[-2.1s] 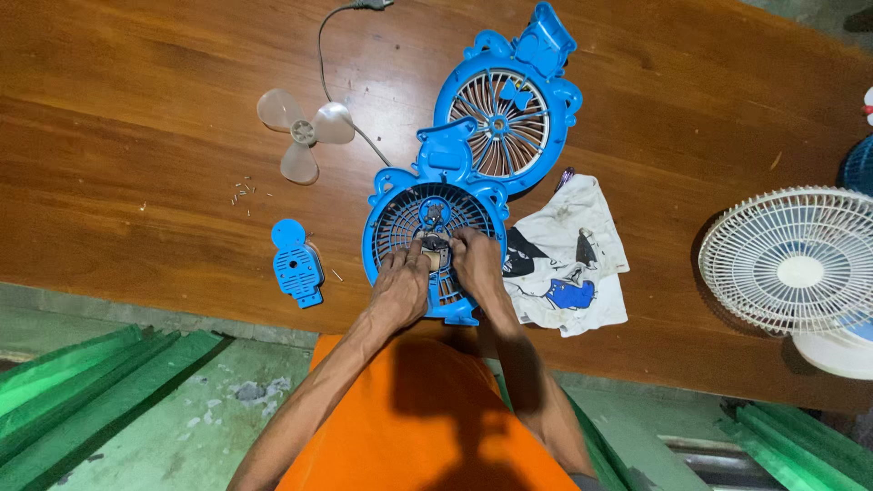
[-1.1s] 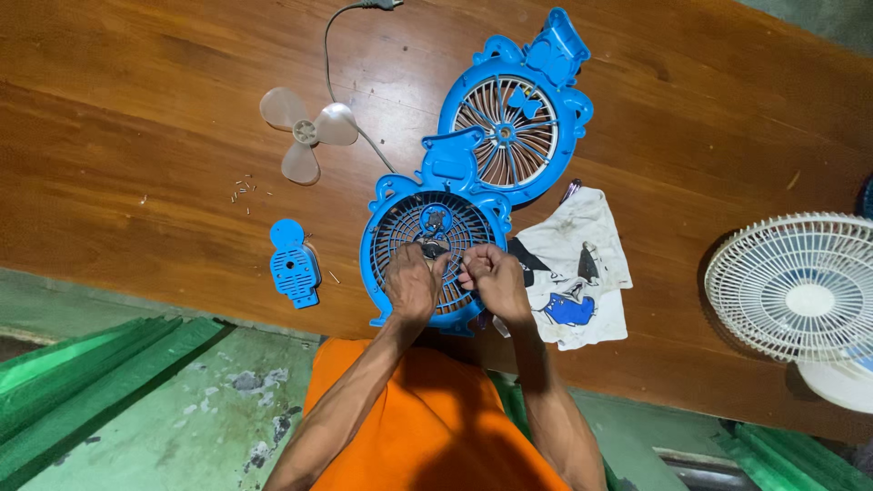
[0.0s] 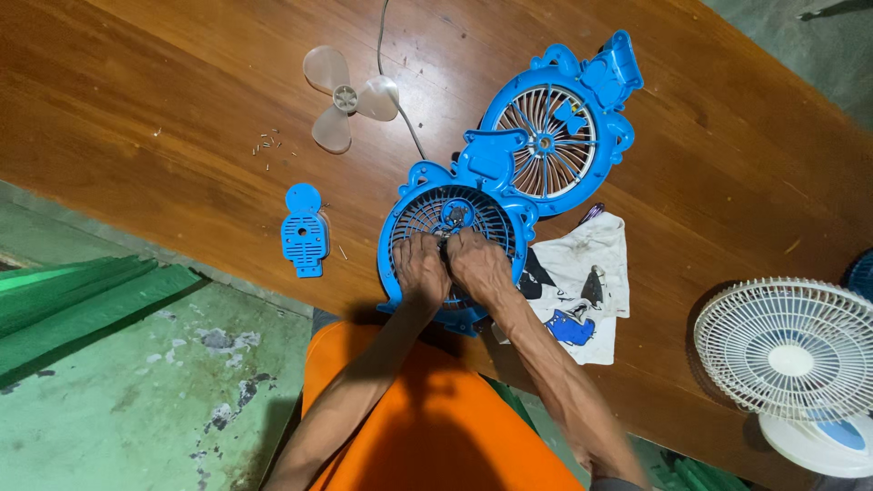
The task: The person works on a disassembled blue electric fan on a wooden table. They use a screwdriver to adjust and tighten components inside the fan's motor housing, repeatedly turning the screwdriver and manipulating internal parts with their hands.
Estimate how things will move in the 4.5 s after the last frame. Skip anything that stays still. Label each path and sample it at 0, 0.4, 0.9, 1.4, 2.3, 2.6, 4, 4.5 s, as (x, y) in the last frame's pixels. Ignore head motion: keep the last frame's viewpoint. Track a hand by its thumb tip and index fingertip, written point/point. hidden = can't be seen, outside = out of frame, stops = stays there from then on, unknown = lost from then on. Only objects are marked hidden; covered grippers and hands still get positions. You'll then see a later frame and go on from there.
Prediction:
left hand: (436, 254)/(436, 240) (441, 250)/(433, 245) (442, 255)/(435, 250) (446, 255)/(433, 244) (444, 250)/(450, 233) (440, 251)/(446, 229) (408, 247)/(425, 224) (409, 248)/(427, 223)

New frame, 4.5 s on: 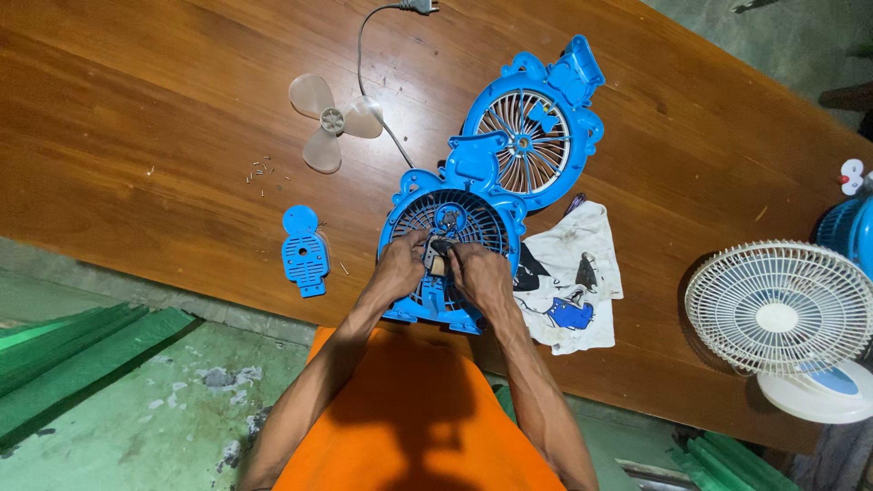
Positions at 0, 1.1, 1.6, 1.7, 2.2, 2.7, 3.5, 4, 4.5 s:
left hand: (411, 254)/(425, 229) (425, 243)/(428, 246) (426, 247)/(429, 246) (429, 244)/(433, 240) (441, 252)/(437, 236) (431, 247)/(436, 234) (435, 248)/(446, 239) (431, 247)/(439, 232) (435, 247)/(439, 234)
right hand: (450, 253)/(457, 251) (461, 256)/(466, 254) (462, 255)/(467, 247) (458, 255)/(462, 243) (448, 255)/(449, 247) (447, 251)/(449, 249) (467, 258)/(464, 252) (481, 255)/(478, 241) (488, 250)/(481, 249)

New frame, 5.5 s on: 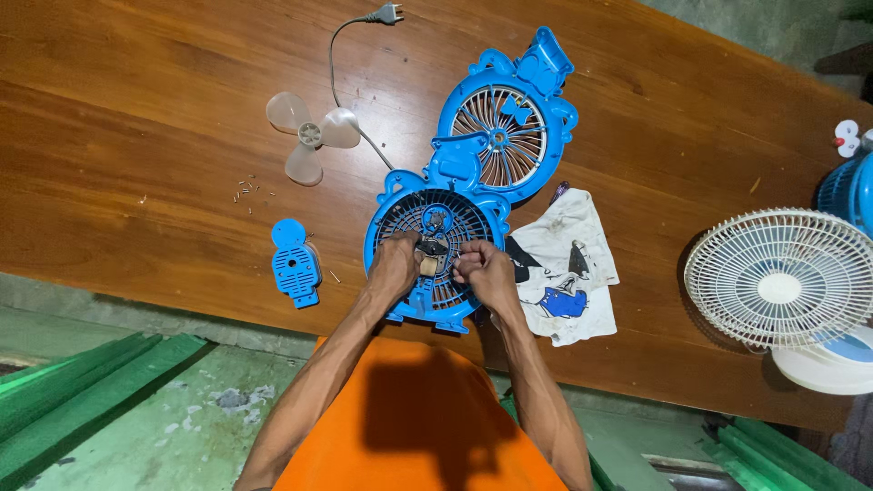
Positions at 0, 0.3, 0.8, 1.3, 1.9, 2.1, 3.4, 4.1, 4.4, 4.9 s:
long metal screw: (334, 276) (334, 276) (334, 276) (334, 276) (334, 276) (334, 276) hidden hidden (352, 276) hidden
left hand: (418, 252)/(417, 237) (417, 250)/(419, 237) (419, 251)/(418, 239) (418, 254)/(416, 240) (417, 255)/(415, 239) (406, 245)/(415, 231) (317, 274)/(318, 272) (335, 272)/(338, 273) (351, 264)/(354, 261) (401, 259)/(407, 243)
right hand: (461, 262)/(459, 249) (455, 257)/(451, 251) (447, 252)/(441, 244) (443, 256)/(435, 238) (452, 250)/(447, 242) (453, 256)/(450, 244) (335, 278)/(342, 274) (331, 283)/(332, 289) (349, 285)/(350, 281) (436, 277)/(439, 272)

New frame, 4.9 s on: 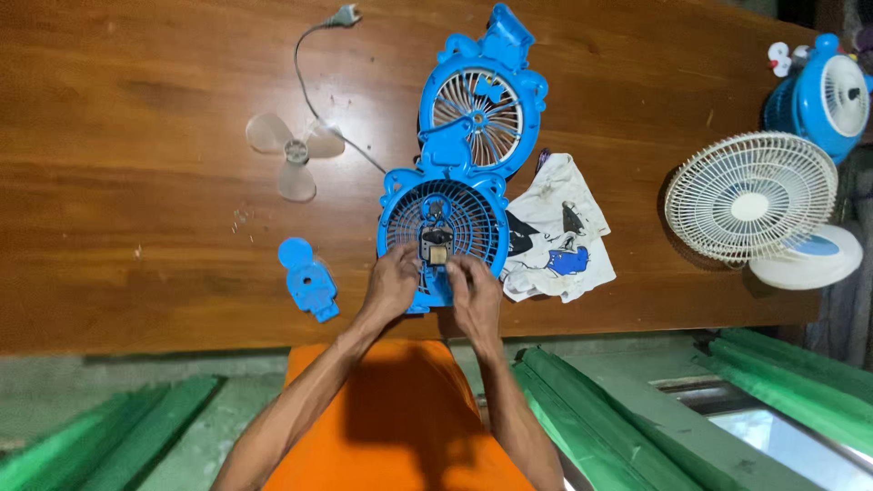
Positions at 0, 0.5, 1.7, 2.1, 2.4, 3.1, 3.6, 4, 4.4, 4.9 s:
left hand: (413, 259)/(414, 242) (415, 269)/(414, 244) (420, 273)/(419, 248) (417, 272)/(418, 248) (420, 269)/(419, 247) (419, 264)/(420, 243) (421, 265)/(422, 234) (417, 256)/(428, 236) (435, 248)/(434, 241) (436, 246)/(438, 240)
right hand: (453, 269)/(454, 263) (434, 249)/(432, 240) (426, 251)/(426, 244) (427, 248)/(429, 241) (427, 252)/(426, 245) (424, 252)/(424, 240) (460, 255)/(456, 246) (461, 246)/(459, 238) stops

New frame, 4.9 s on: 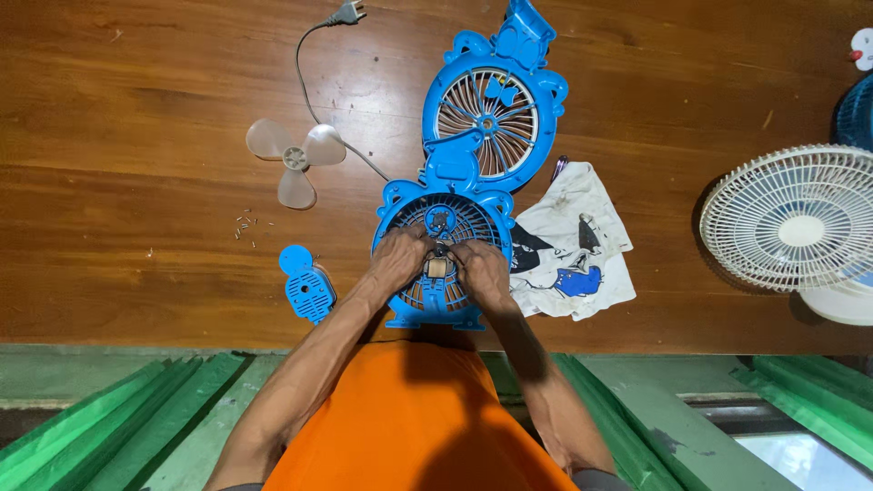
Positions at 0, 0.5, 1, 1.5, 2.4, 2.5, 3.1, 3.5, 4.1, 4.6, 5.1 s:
purple-handled screwdriver: hidden hidden hidden (486, 304) (523, 349) (527, 353) (499, 302) (499, 285) stops
left hand: (429, 253)/(432, 247) (430, 262)/(431, 250) (458, 309)/(458, 303) (463, 304)/(462, 297) (504, 297)/(512, 306) (498, 296)/(507, 307) (437, 267)/(438, 251) (444, 261)/(439, 243) stops
right hand: (454, 255)/(451, 248) (514, 250)/(514, 243) (493, 303)/(503, 292) (486, 308)/(492, 296) (531, 376)/(541, 359) (534, 371)/(551, 353) (501, 307)/(517, 292) (498, 288)/(511, 275) (493, 282)/(505, 268) stops

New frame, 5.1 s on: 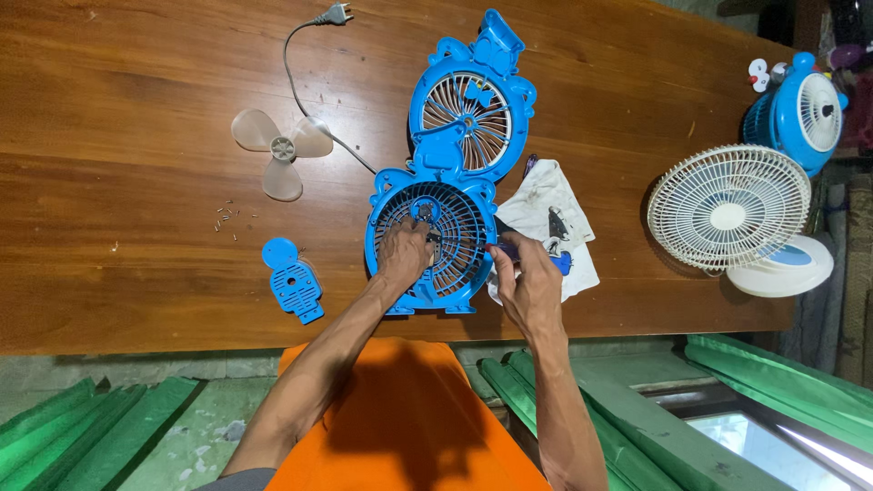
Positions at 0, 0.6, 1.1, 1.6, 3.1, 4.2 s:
purple-handled screwdriver: (496, 247) (480, 244) stops
left hand: (431, 245)/(424, 231) (432, 245)/(424, 229) (433, 245)/(426, 226) (434, 245)/(426, 228) (409, 258)/(424, 249) (401, 262)/(413, 242)
right hand: (492, 249)/(505, 235) (470, 247)/(502, 257) (463, 242)/(491, 238) (461, 249)/(488, 234) (468, 254)/(482, 241) (468, 243)/(485, 238)

